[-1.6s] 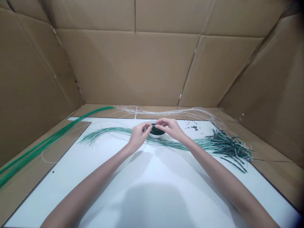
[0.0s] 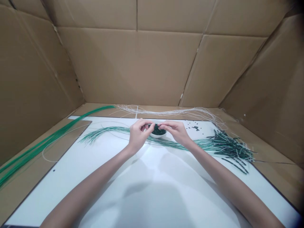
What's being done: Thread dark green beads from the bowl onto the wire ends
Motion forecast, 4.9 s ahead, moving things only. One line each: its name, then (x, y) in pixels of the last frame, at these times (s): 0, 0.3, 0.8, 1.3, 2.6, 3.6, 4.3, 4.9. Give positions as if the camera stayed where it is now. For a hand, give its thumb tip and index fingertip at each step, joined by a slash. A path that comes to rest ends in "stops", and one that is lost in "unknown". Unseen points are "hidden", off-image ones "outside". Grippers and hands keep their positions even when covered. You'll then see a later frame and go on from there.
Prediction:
thin wire with dark green beads: (154, 124) (156, 125) (157, 125) (158, 125) (158, 127) stops
left hand: (154, 125)/(154, 125) (155, 126)/(155, 127) (155, 126)/(156, 127) (157, 128)/(158, 128) (158, 130)/(160, 129) (158, 132)/(160, 131) (153, 131)/(155, 131) (156, 129)/(157, 131)
right hand: (161, 126)/(158, 127) (162, 127)/(159, 127) (163, 126)/(159, 126) (162, 127)/(159, 128) (162, 127)/(162, 133) (161, 132)/(160, 136) (161, 130)/(160, 134) (161, 132)/(159, 132)

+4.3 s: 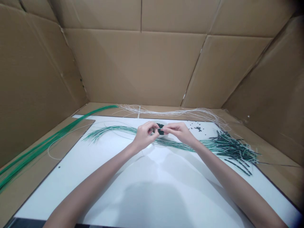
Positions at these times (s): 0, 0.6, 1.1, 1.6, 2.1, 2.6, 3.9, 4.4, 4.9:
right hand: (164, 130)/(162, 134) (164, 131)/(162, 132) (167, 127)/(164, 123) (167, 128)/(163, 124) (166, 128)/(163, 124) (166, 128)/(162, 126) (165, 129)/(164, 129) (164, 129)/(162, 131) (167, 127)/(165, 122)

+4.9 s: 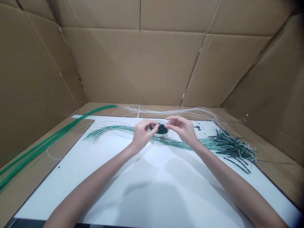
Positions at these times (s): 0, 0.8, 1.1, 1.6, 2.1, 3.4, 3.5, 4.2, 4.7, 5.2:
right hand: (166, 126)/(165, 121) (167, 125)/(165, 123) (167, 126)/(165, 124) (167, 125)/(165, 124) (166, 126)/(166, 124) (167, 125)/(165, 125) stops

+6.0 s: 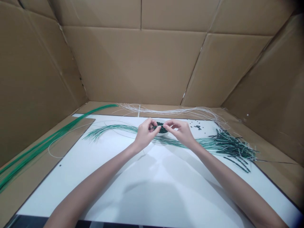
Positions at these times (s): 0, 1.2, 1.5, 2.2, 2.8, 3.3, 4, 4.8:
thin wire with dark green beads: (160, 125) (153, 123) (159, 122) (162, 124) (163, 126) (162, 126) (163, 127) (160, 128)
left hand: (160, 127)/(157, 127) (153, 123)/(154, 124) (158, 123)/(159, 124) (161, 127)/(162, 127) (161, 129)/(162, 131) stops
right hand: (164, 126)/(164, 128) (162, 124)/(159, 124) (166, 126)/(164, 125) (167, 126)/(167, 125) (168, 126)/(166, 127) (167, 127)/(165, 128) (167, 128)/(165, 128) (164, 129)/(162, 130)

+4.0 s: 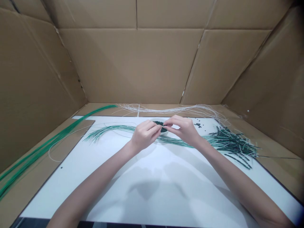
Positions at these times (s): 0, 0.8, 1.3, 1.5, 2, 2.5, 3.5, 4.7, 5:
left hand: (160, 129)/(161, 130) (159, 130)/(160, 129) (160, 129)/(161, 127) (159, 128)/(158, 128) (156, 125)/(157, 125) (158, 125)/(158, 125) stops
right hand: (166, 127)/(164, 127) (163, 128)/(161, 129) (163, 127)/(161, 128) (163, 127)/(161, 129) (165, 124)/(162, 123) (164, 125)/(159, 121) stops

